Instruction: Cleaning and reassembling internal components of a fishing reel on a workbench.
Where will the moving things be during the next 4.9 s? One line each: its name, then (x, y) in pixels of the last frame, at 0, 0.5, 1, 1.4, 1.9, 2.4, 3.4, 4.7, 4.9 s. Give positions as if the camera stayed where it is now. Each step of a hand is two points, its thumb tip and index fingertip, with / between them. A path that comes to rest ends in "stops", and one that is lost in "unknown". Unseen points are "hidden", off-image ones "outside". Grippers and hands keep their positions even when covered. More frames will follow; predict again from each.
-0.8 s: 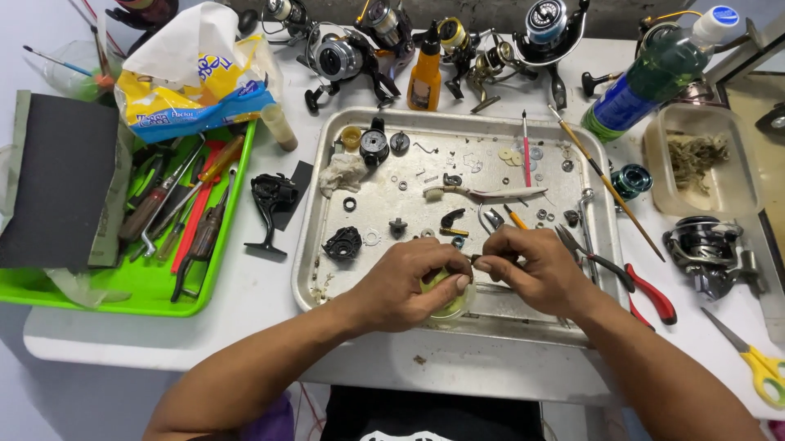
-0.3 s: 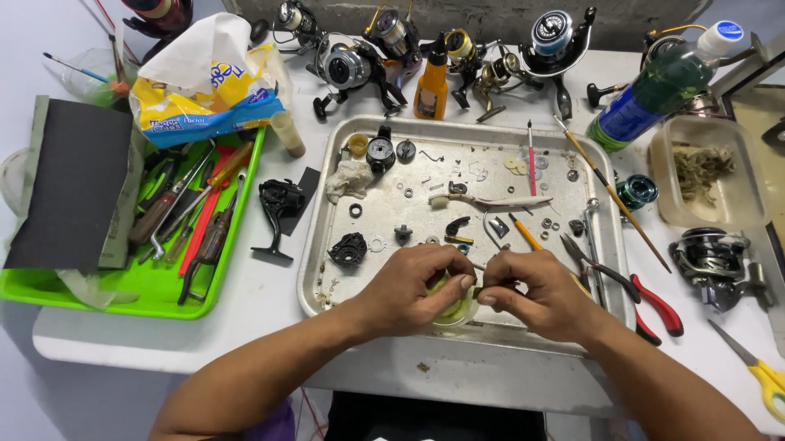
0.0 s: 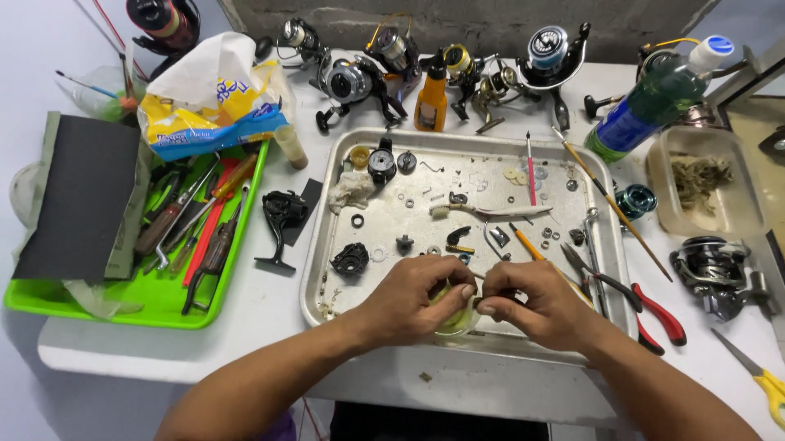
right hand: (476, 303)/(481, 304) (490, 281)/(493, 287) (484, 283)/(486, 286) (489, 284)/(493, 290) (486, 289)/(486, 294) (480, 293)/(481, 297) (487, 288)/(493, 292) (487, 284)/(490, 286) (478, 294)/(482, 293)

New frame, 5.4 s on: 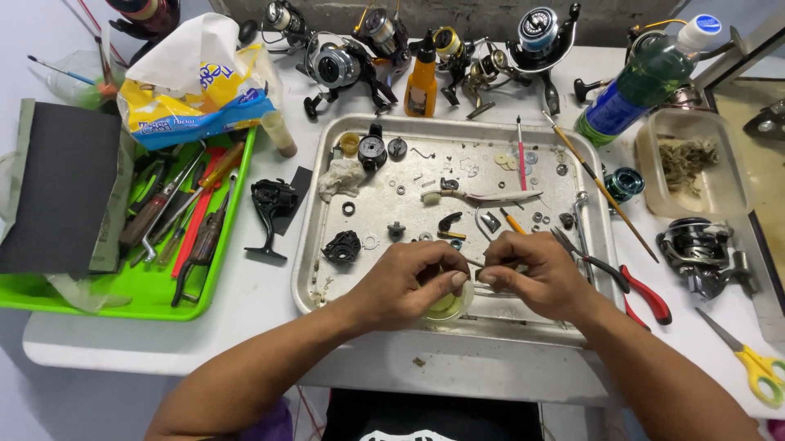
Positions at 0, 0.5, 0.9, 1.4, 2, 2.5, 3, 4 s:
right hand: (479, 272)/(487, 275) (479, 266)/(485, 269) (481, 261)/(488, 263) (470, 287)/(477, 283) (475, 268)/(480, 268) (463, 283)/(466, 281) (467, 272)/(471, 274) (473, 270)/(475, 273)

